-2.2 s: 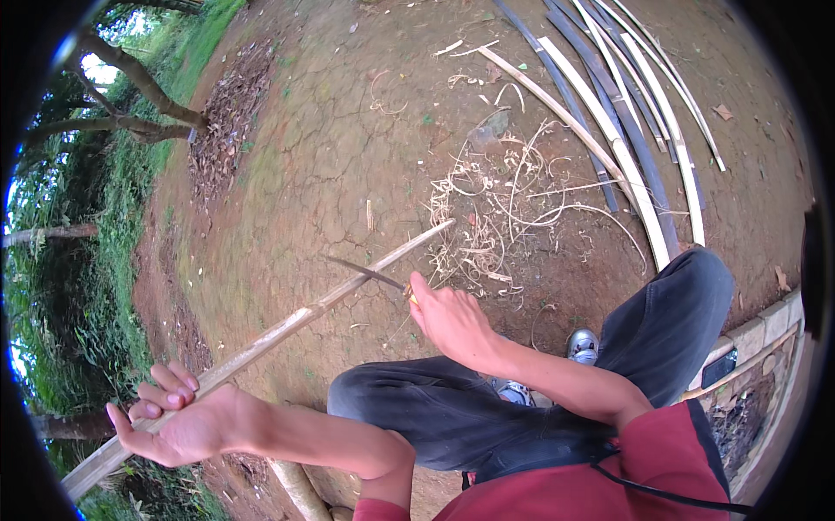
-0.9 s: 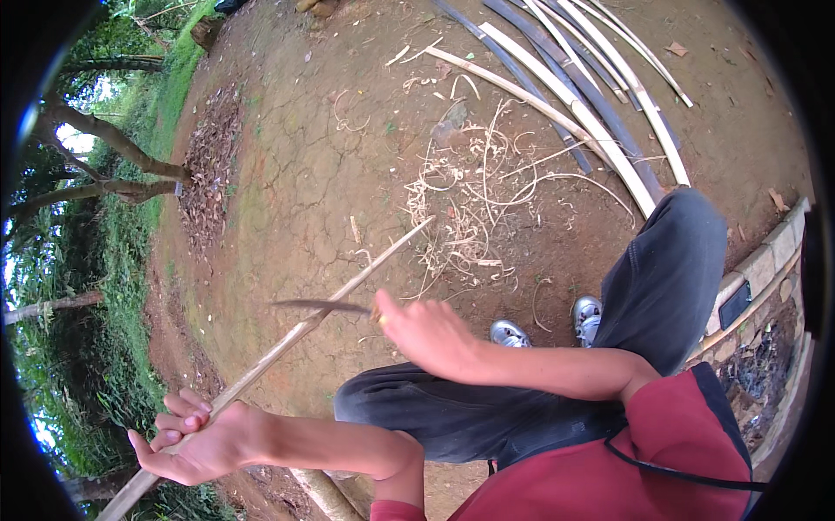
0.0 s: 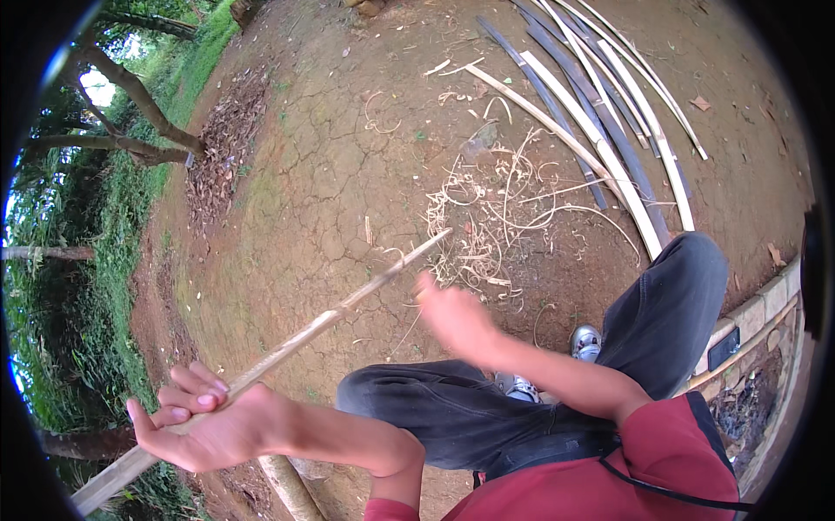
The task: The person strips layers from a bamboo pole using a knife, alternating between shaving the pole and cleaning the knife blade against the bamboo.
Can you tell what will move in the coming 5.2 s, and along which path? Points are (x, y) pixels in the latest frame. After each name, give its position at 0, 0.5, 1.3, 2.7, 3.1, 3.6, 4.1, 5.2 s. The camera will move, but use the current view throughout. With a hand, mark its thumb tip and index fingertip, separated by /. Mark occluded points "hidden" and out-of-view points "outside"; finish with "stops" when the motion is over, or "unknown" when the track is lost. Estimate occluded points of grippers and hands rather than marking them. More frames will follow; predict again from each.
long pale split bamboo pole: (337, 313) (348, 302) (340, 293) (331, 294) (334, 288) (327, 292) (308, 298) (319, 314)
knife with yellow handle: (404, 281) (434, 257) (433, 250) (460, 245) (470, 232) (471, 230) (457, 232) (413, 270)
left hand: (133, 412)/(181, 428) (125, 407)/(178, 422) (116, 387)/(162, 405) (139, 374)/(167, 403) (148, 377)/(178, 403) (150, 381)/(173, 402) (153, 372)/(172, 398) (157, 391)/(182, 417)
right hand: (425, 306)/(428, 295) (449, 280)/(453, 273) (449, 270)/(454, 268) (464, 260)/(471, 259) (476, 246)/(478, 246) (476, 252)/(479, 248) (462, 254)/(469, 252) (445, 299)/(450, 291)

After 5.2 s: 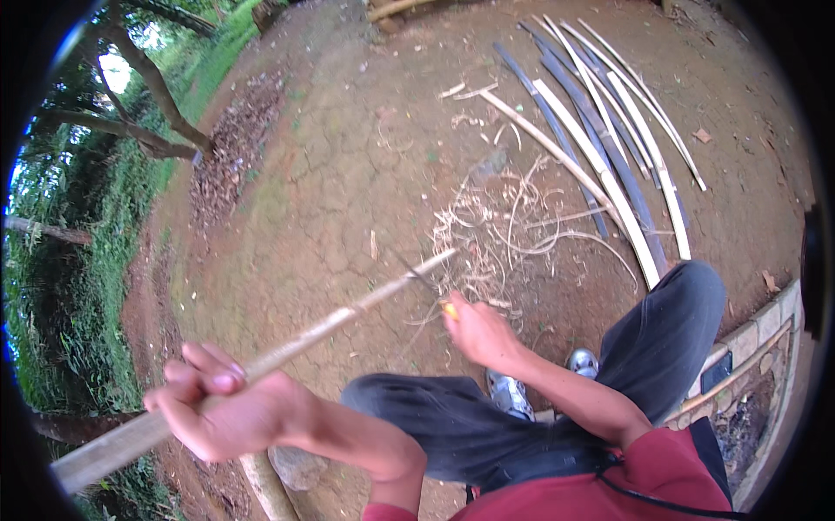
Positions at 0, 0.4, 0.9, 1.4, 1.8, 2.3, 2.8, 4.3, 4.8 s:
long pale split bamboo pole: (350, 311) (361, 301) (372, 300) (370, 302) (371, 306) (350, 304) (349, 310) (322, 298) (315, 298)
knife with yellow handle: (425, 283) (406, 292) (444, 273) (444, 271) (451, 269) (438, 266) (432, 282) (458, 260) (450, 231)
left hand: (169, 375)/(194, 404) (170, 370)/(197, 403) (182, 374)/(208, 416) (180, 371)/(199, 406) (196, 380)/(211, 413) (184, 368)/(200, 401) (185, 367)/(190, 399) (165, 369)/(169, 390) (164, 362)/(147, 358)
right hand: (455, 313)/(460, 306) (441, 321)/(446, 313) (452, 305)/(457, 295) (465, 291)/(469, 283) (464, 294)/(467, 286) (458, 290)/(462, 282) (448, 293)/(455, 287) (466, 271)/(470, 272) (434, 278)/(437, 245)

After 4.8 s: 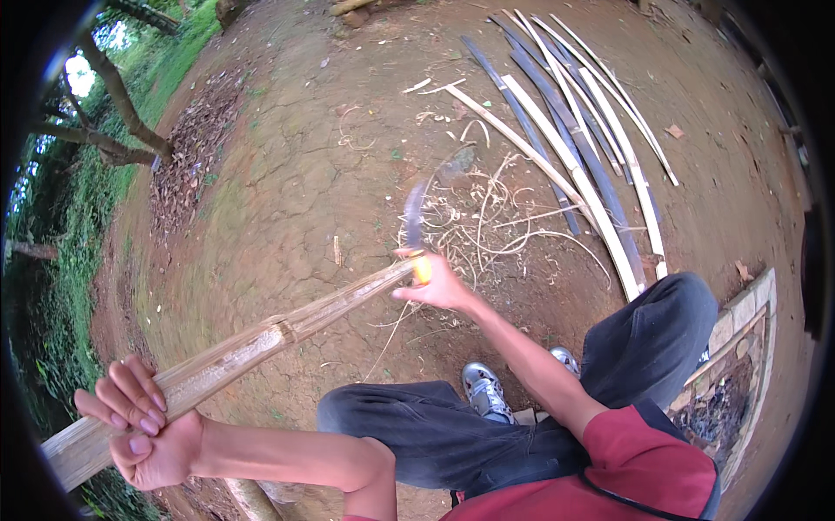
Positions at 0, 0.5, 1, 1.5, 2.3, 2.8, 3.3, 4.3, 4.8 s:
long pale split bamboo pole: (280, 331) (283, 303) (271, 340) (260, 300) (254, 287) (259, 290) (247, 300) stops
knife with yellow handle: (415, 240) (388, 260) (400, 259) (449, 253) (429, 272) (433, 277) (401, 280) (414, 275) (404, 271)
left hand: (137, 431)/(119, 424) (193, 480)/(114, 334) (284, 312)/(300, 317) (276, 278)/(287, 292) (271, 265)/(282, 284) (277, 265)/(287, 285) (266, 277)/(279, 293) stops
right hand: (401, 291)/(402, 255) (398, 299)/(398, 284) (415, 295)/(411, 277) (459, 274)/(461, 270) (436, 289)/(441, 290) (439, 290)/(445, 288) (418, 294)/(423, 292) (422, 291)/(429, 286) (416, 284)/(424, 282)

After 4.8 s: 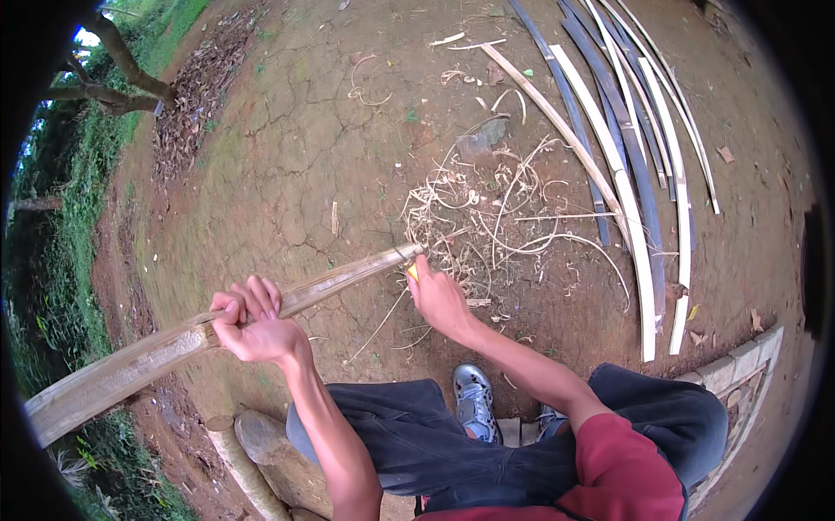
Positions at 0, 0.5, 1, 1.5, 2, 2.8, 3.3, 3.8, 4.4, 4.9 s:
knife with yellow handle: (406, 260) (410, 267) (421, 251) (431, 243) (435, 226) (439, 256) (432, 227) (439, 244) (431, 249) (440, 252)
right hand: (418, 278)/(427, 276) (420, 282)/(425, 277) (437, 269)/(439, 268) (440, 262)/(443, 258) (441, 254)/(447, 252) (451, 269)/(454, 268) (439, 250)/(442, 248) (442, 259)/(444, 272) (438, 267)/(440, 276) (446, 269)/(453, 266)

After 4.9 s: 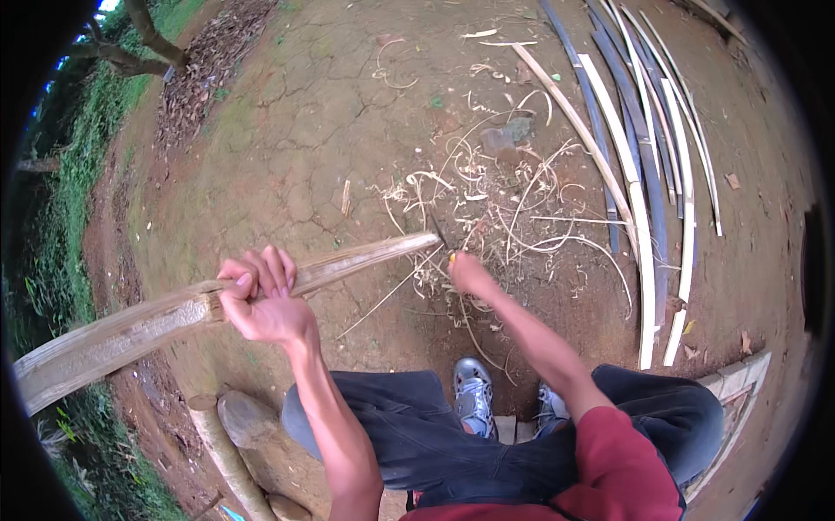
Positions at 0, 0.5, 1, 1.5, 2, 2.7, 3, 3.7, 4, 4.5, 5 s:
long pale split bamboo pole: (209, 303) (206, 306) (211, 337) (210, 327) (209, 322) (209, 328) (205, 323) (206, 324) (209, 320) stops
knife with yellow handle: (445, 244) (442, 249) (428, 251) (442, 251) (437, 250) (407, 260) (434, 252) (432, 248) (444, 255) (410, 258) (427, 246)
left hand: (234, 266)/(251, 288) (229, 276)/(246, 296) (227, 305)/(250, 318) (235, 293)/(252, 312) (233, 294)/(250, 313) (227, 296)/(245, 315) (225, 291)/(243, 310) (226, 291)/(240, 313) (226, 289)/(247, 306) (228, 292)/(243, 312) (224, 288)/(239, 306)
right hand: (450, 260)/(457, 258) (449, 266)/(454, 267) (435, 271)/(441, 269) (452, 268)/(453, 267) (445, 267)/(448, 264) (424, 278)/(431, 275) (428, 273)/(430, 278) (425, 272)/(427, 277) (453, 269)/(455, 265) (419, 273)/(423, 266) (432, 267)/(437, 266)

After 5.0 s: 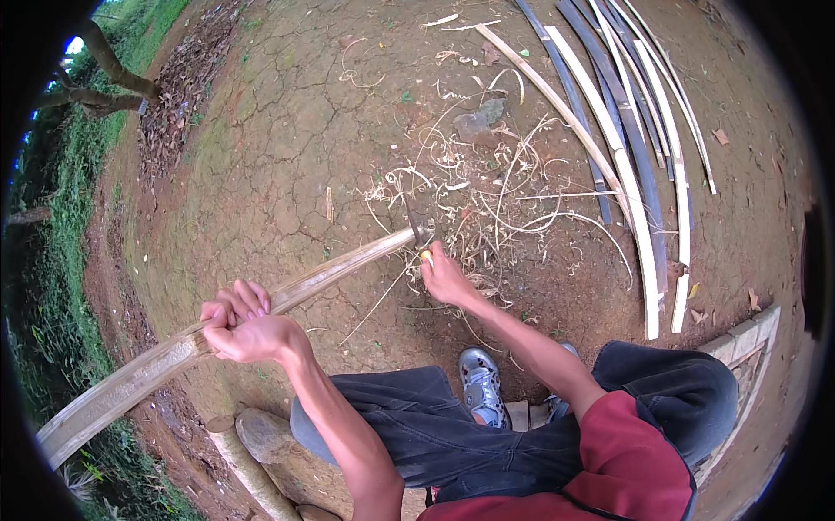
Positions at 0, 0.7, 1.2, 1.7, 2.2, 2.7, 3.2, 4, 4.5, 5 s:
long pale split bamboo pole: (200, 339) (200, 335) (203, 344) (213, 327) (194, 311) (210, 307) (227, 329) (223, 351) (233, 345) (226, 348)
knife with yellow handle: (419, 238) (435, 248) (402, 247) (418, 241) (448, 210) (435, 242) (409, 247) (386, 262) (378, 265) (408, 250)
left hand: (213, 308)/(231, 324) (222, 298)/(239, 316) (226, 307)/(243, 324) (232, 293)/(252, 310) (237, 304)/(238, 272) (255, 304)/(265, 273) (275, 307)/(264, 315) (262, 319)/(257, 332) (270, 317)/(266, 331) (267, 312)/(259, 323)
right hand: (426, 260)/(432, 258) (444, 263)/(449, 260) (414, 264)/(419, 261) (431, 267)/(438, 262) (457, 239)/(461, 228) (449, 266)/(448, 253) (426, 282)/(429, 265) (416, 287)/(414, 277) (418, 294)/(412, 281) (434, 265)/(431, 258)

